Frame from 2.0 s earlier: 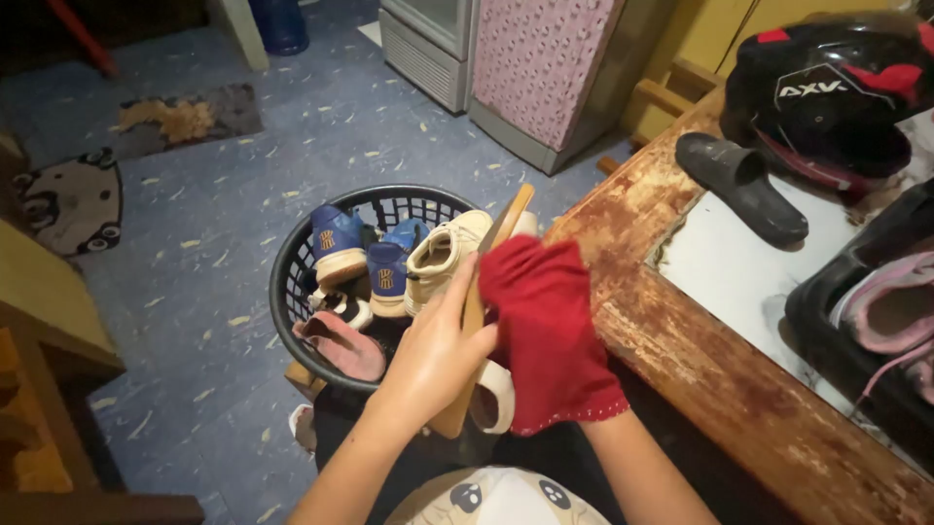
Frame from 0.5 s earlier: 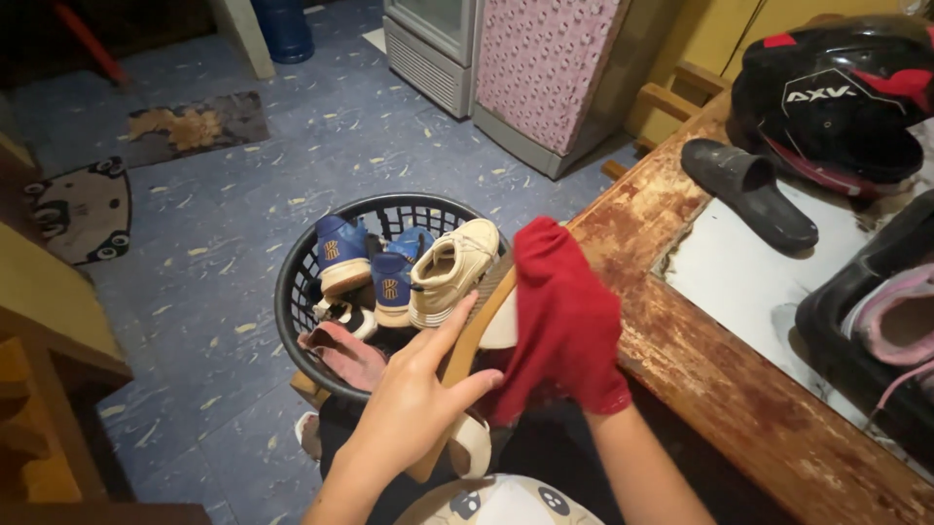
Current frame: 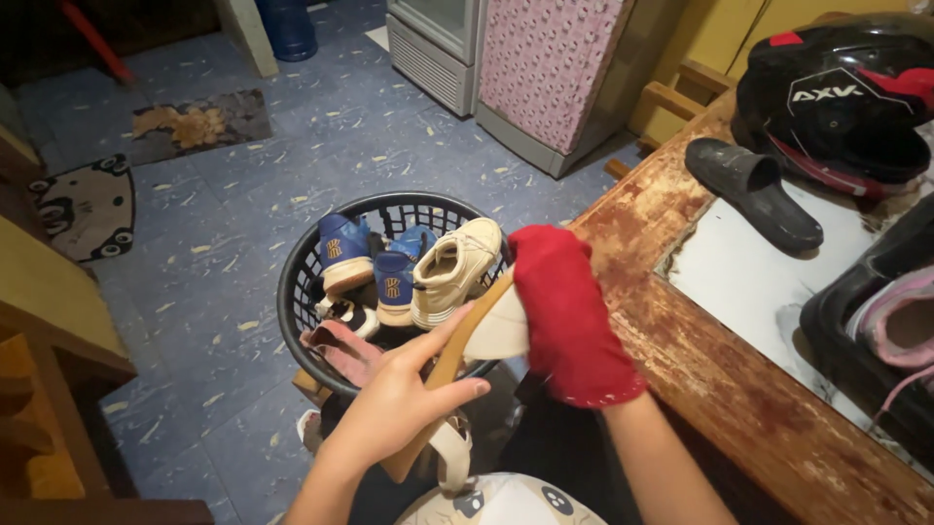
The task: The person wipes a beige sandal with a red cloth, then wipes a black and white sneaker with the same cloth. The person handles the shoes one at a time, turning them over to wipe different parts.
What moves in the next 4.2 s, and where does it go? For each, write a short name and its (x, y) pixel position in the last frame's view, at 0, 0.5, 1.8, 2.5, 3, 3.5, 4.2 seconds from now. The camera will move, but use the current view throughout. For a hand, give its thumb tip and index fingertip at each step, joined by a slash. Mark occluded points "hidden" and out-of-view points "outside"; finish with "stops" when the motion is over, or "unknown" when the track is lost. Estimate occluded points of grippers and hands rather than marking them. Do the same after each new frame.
beige sandal: (460, 362) (455, 359) (461, 358) (464, 382) (481, 385) (442, 317) (440, 296)
red cloth: (566, 316) (579, 318) (566, 338) (611, 327) (594, 325) (644, 321) (493, 400)
left hand: (479, 396)/(468, 308) (469, 391)/(466, 318) (449, 362)/(475, 351) (459, 367)/(487, 371) (474, 372)/(502, 383) (400, 296)/(462, 311) (417, 302)/(450, 289)
right hand: (520, 294)/(522, 260) (503, 314)/(503, 262) (510, 314)/(507, 260) (557, 324)/(558, 270) (541, 317)/(542, 264) (556, 311)/(575, 255) (432, 385)/(423, 336)

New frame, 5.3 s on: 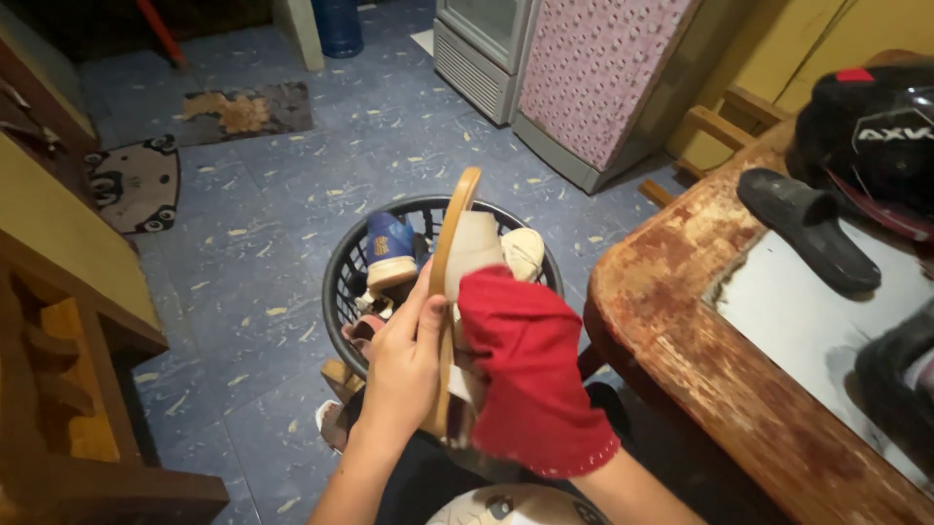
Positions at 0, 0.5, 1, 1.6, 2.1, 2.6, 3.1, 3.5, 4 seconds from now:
beige sandal: (452, 299) (413, 327) (411, 336) (414, 340) (420, 332) (437, 332) (459, 348) (477, 355) (497, 362)
red cloth: (528, 372) (545, 331) (495, 323) (491, 318) (484, 308) (498, 317) (548, 335) (575, 347) (608, 354)
left hand: (438, 300)/(432, 262) (370, 301)/(426, 317) (385, 313)/(439, 349) (394, 313)/(444, 343) (391, 309)/(442, 333) (412, 319)/(442, 331) (441, 333)/(464, 345) (465, 337)/(482, 344) (485, 347)/(502, 335)
right hand: (472, 389)/(468, 336) (494, 320)/(504, 288) (440, 350)/(450, 252) (438, 338)/(455, 253) (427, 329)/(443, 243) (438, 346)/(441, 292) (510, 355)/(510, 332) (537, 365)/(532, 323) (573, 334)/(581, 314)

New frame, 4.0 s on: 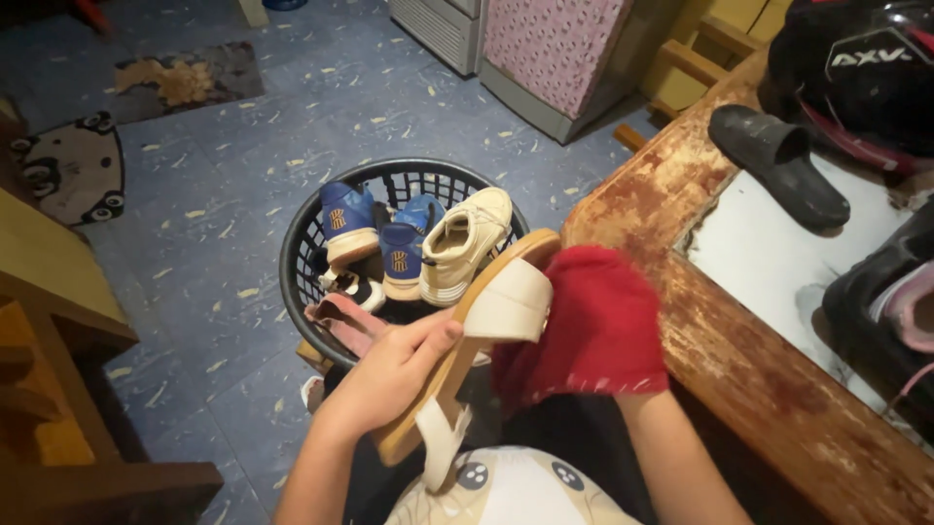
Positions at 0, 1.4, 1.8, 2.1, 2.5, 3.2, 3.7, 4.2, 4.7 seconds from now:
beige sandal: (470, 343) (499, 319) (500, 294) (491, 294) (493, 298) (490, 306) (490, 306) (477, 308) (473, 311)
red cloth: (587, 327) (653, 265) (568, 288) (556, 290) (558, 294) (589, 304) (582, 301) (566, 309) (559, 306)
left hand: (455, 329)/(474, 312) (493, 323)/(486, 276) (505, 317)/(486, 263) (501, 310)/(480, 257) (502, 311)/(483, 262) (489, 322)/(471, 275) (499, 320)/(477, 272) (481, 323)/(461, 276) (476, 320)/(457, 275)
right hand: (550, 307)/(557, 286) (623, 228)/(637, 190) (533, 250)/(540, 223) (525, 260)/(521, 244) (519, 267)/(517, 253) (549, 273)/(548, 264) (531, 293)/(519, 261) (531, 284)/(524, 263) (485, 315)/(505, 260)

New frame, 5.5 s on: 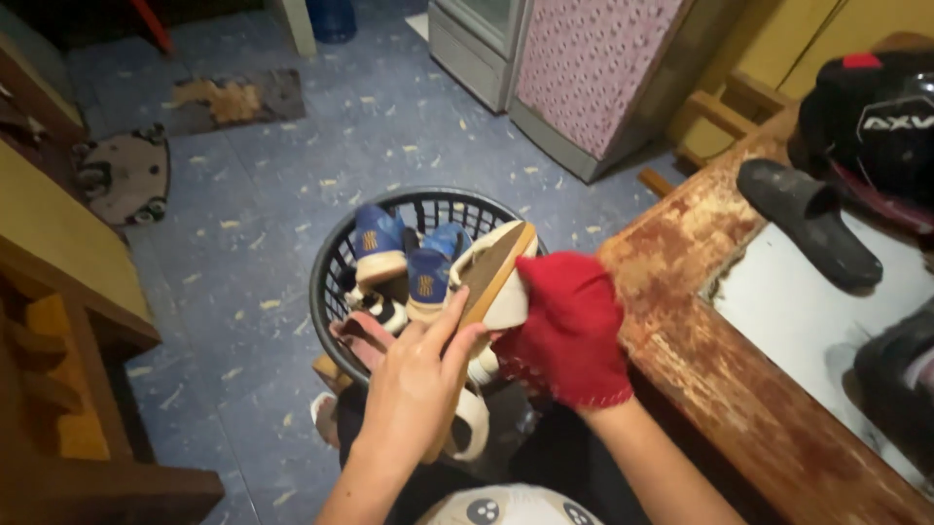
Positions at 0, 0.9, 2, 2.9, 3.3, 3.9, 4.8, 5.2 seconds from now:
beige sandal: (476, 321) (407, 270) (476, 293) (472, 318) (468, 318) (486, 336) (474, 300) (476, 288)
red cloth: (566, 330) (498, 233) (564, 241) (566, 273) (558, 271) (568, 271) (596, 313) (526, 320)
left hand: (477, 334)/(461, 291) (394, 279)/(381, 235) (486, 306)/(468, 252) (476, 312)/(488, 303) (472, 312)/(498, 329) (485, 335)/(495, 318) (450, 274)/(491, 280) (471, 301)/(479, 273)
right hand: (492, 330)/(513, 276) (465, 196)/(443, 152) (531, 165)/(515, 179) (531, 207)/(514, 201) (525, 210)/(514, 207) (510, 251)/(515, 237) (556, 280)/(533, 253) (481, 312)/(467, 290)

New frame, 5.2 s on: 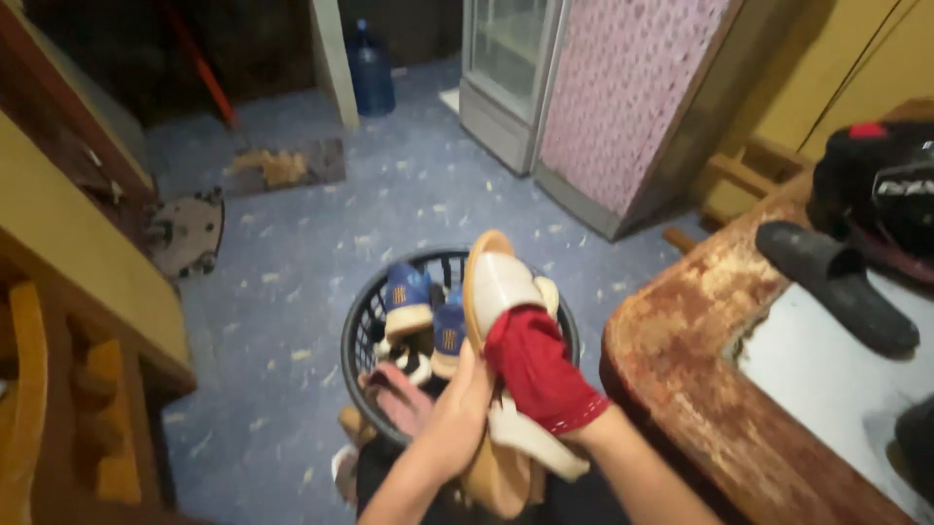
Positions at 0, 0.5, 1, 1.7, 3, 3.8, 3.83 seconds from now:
beige sandal: (490, 338) (463, 322) (481, 306) (454, 321) (476, 381) (425, 307) (417, 305)
red cloth: (540, 370) (521, 391) (541, 390) (538, 442) (540, 441) (581, 475) (581, 476)
left hand: (485, 351)/(495, 324) (452, 347)/(455, 330) (442, 306)/(479, 301) (420, 308)/(474, 310) (473, 348)/(510, 359) (410, 303)/(432, 287) (410, 302)/(427, 285)
right hand: (497, 362)/(484, 340) (466, 356)/(460, 340) (496, 390)/(470, 362) (477, 422)/(457, 394) (524, 338)/(471, 330) (512, 464)/(497, 448) (505, 483)/(488, 462)

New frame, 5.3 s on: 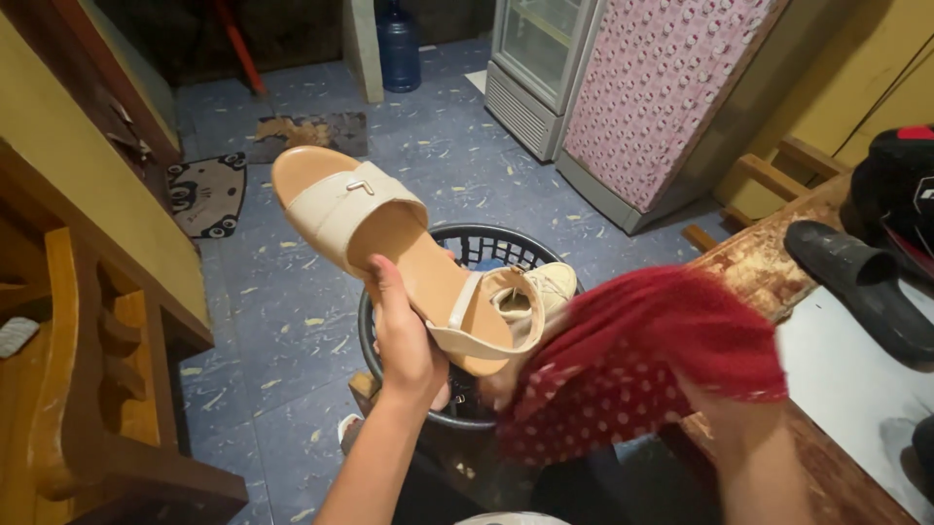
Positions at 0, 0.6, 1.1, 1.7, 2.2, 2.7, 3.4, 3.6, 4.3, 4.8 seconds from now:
beige sandal: (404, 260) (455, 278) (414, 262) (398, 258) (457, 263) (485, 294) (444, 256) (440, 260) (511, 292) (511, 305)
red cloth: (642, 357) (568, 352) (578, 385) (560, 410) (546, 387) (571, 403) (604, 431) (590, 427) (568, 395) (580, 420)
left hand: (370, 265)/(418, 246) (454, 294)/(440, 265) (427, 279)/(383, 253) (392, 259)/(373, 234) (448, 270)/(448, 238) (480, 296)/(483, 255) (433, 261)/(439, 236) (429, 256)/(438, 234) (511, 287)/(521, 254) (502, 311)/(518, 274)
right hand: (606, 339)/(595, 317) (538, 319)/(537, 299) (564, 373)/(562, 353) (539, 412)/(527, 373) (516, 395)/(511, 369) (490, 435)/(479, 400) (543, 458)/(528, 429) (565, 472)/(556, 417) (532, 400)/(512, 359) (530, 453)/(505, 395)

